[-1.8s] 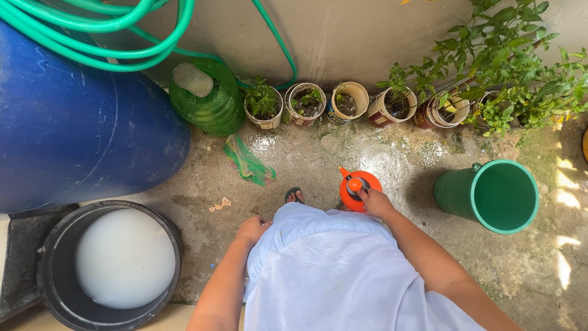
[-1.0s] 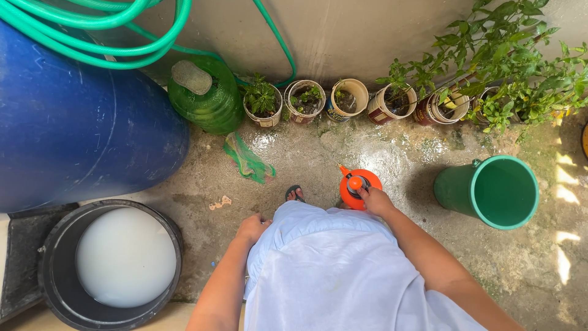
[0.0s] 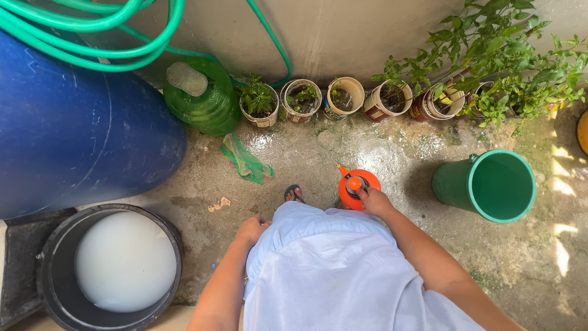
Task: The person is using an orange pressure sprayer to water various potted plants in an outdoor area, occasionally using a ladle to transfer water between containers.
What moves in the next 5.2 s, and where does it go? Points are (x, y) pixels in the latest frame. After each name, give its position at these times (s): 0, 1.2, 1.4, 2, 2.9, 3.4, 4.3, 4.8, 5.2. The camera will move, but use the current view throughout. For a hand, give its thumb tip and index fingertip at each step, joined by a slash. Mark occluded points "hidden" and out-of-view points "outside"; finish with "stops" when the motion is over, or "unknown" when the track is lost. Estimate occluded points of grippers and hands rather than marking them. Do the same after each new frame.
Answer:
orange pressure sprayer: (358, 188) (357, 190) (357, 190) (359, 189) (357, 190) (357, 189) (365, 197) (399, 224) (442, 240)
left hand: (271, 223)/(263, 223) (271, 224)/(262, 224) (271, 224)/(263, 224) (269, 225)/(262, 224) (270, 226)/(264, 225) (271, 224)/(263, 224) (267, 209)/(261, 210) (295, 180)/(292, 177) (436, 226)/(442, 204)
right hand: (357, 188)/(365, 198) (361, 194)/(362, 203) (362, 195)/(362, 205) (363, 192)/(364, 199) (359, 193)/(362, 200) (360, 193)/(362, 200) (360, 204)/(369, 208) (396, 227)/(391, 230) (430, 240)/(425, 240)

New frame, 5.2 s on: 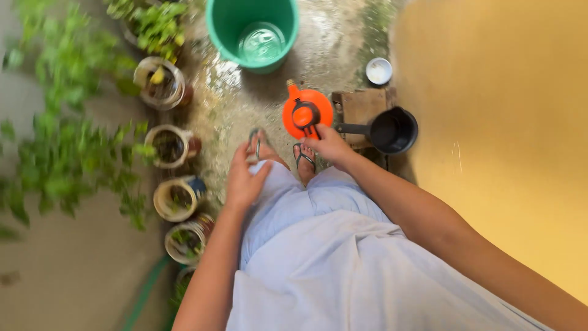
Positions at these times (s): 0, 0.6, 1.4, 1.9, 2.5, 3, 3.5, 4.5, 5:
orange pressure sprayer: (307, 114) (317, 101) (343, 62) (345, 69) (353, 69) (362, 26) outside stops
black plastic ladle: (390, 131) (390, 131) (390, 131) (390, 131) (390, 131) (355, 156) (289, 115) (276, 60) (261, 25)
left hand: (271, 162)/(249, 140) (316, 110)/(317, 102) (359, 117)/(341, 98) (364, 109)/(348, 110) (386, 82)/(380, 71) (371, 78)/(362, 63) (338, 59)/(335, 19) (239, 35)/(232, 11) (261, 45)/(263, 18)
right hand: (303, 140)/(306, 138) (307, 142)/(313, 143) (336, 115)/(327, 112) (348, 140)/(334, 136) (352, 136)/(341, 133) (340, 168)/(335, 171) (286, 143)/(289, 149) (277, 88)/(280, 85) (356, 35)/(363, 37)

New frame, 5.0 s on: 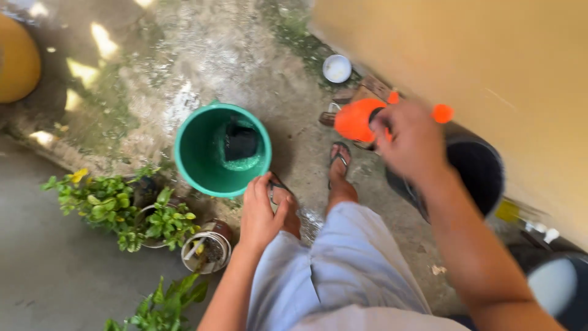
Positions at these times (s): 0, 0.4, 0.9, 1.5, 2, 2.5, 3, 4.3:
orange pressure sprayer: (366, 121) (388, 168) (401, 208) (424, 189) (408, 175) (416, 178) (422, 189) (429, 186)
left hand: (285, 200)/(267, 173) (347, 216)/(332, 195) (374, 211)/(359, 193) (359, 216)/(344, 200) (357, 219)/(343, 201) (360, 219)/(346, 201) (357, 220)/(343, 206) (353, 223)/(340, 205)
right hand: (375, 126)/(383, 120) (392, 168)/(407, 167) (403, 210)/(420, 214) (429, 213)/(449, 215) (397, 194)/(412, 196) (399, 195)/(412, 195) (412, 217)/(429, 218) (424, 223)/(441, 224)

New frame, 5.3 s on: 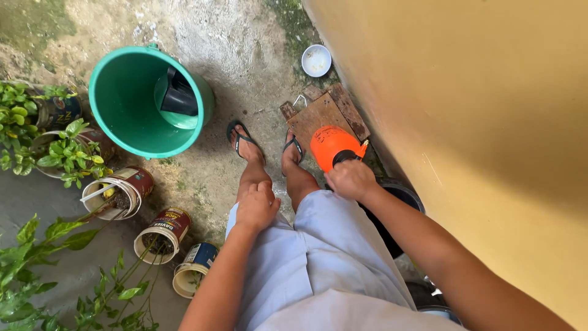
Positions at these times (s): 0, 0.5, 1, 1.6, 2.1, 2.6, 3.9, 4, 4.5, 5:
orange pressure sprayer: (336, 150) (333, 153) (328, 150) (330, 158) (334, 159) (329, 162) (324, 173) (334, 187) (391, 252) (354, 209)
left hand: (278, 200)/(266, 182) (278, 199)/(266, 181) (278, 205)/(267, 186) (278, 207)/(267, 187) (276, 205)/(265, 185) (275, 203)/(264, 184) (272, 186)/(268, 160) (282, 195)/(284, 169) (381, 271)/(398, 257) (325, 239)/(341, 220)
right hand: (326, 179)/(337, 181) (331, 199)/(347, 200) (326, 187)/(340, 188) (320, 186)/(332, 188) (323, 185)/(335, 189) (330, 203)/(345, 205) (333, 179)/(343, 186) (343, 192)/(351, 202) (337, 251)/(329, 250) (300, 217)/(300, 217)

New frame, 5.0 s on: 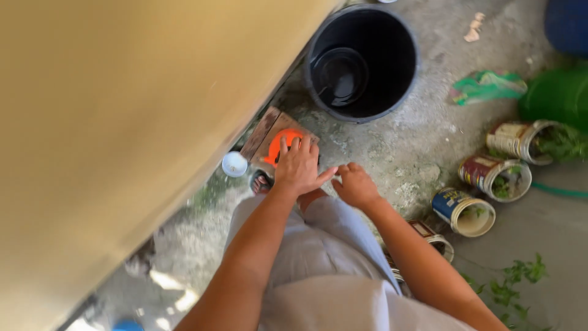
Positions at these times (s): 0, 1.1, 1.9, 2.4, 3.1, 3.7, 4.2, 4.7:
orange pressure sprayer: (288, 149) (287, 132) (278, 128) (282, 130) (296, 144) (285, 152) (285, 145) (284, 146)
left hand: (335, 168)/(312, 147) (314, 144)/(298, 138) (310, 137)/(288, 127) (307, 130)/(296, 119) (333, 158)/(310, 156) (313, 170)/(301, 153) (307, 165)/(320, 156) (317, 162)/(300, 141)
right hand: (335, 181)/(340, 172) (279, 171)/(281, 168) (269, 162)/(273, 161) (273, 160)/(276, 156) (278, 182)/(279, 179) (275, 194)/(273, 188) (274, 181)/(273, 181) (270, 182)/(272, 178)

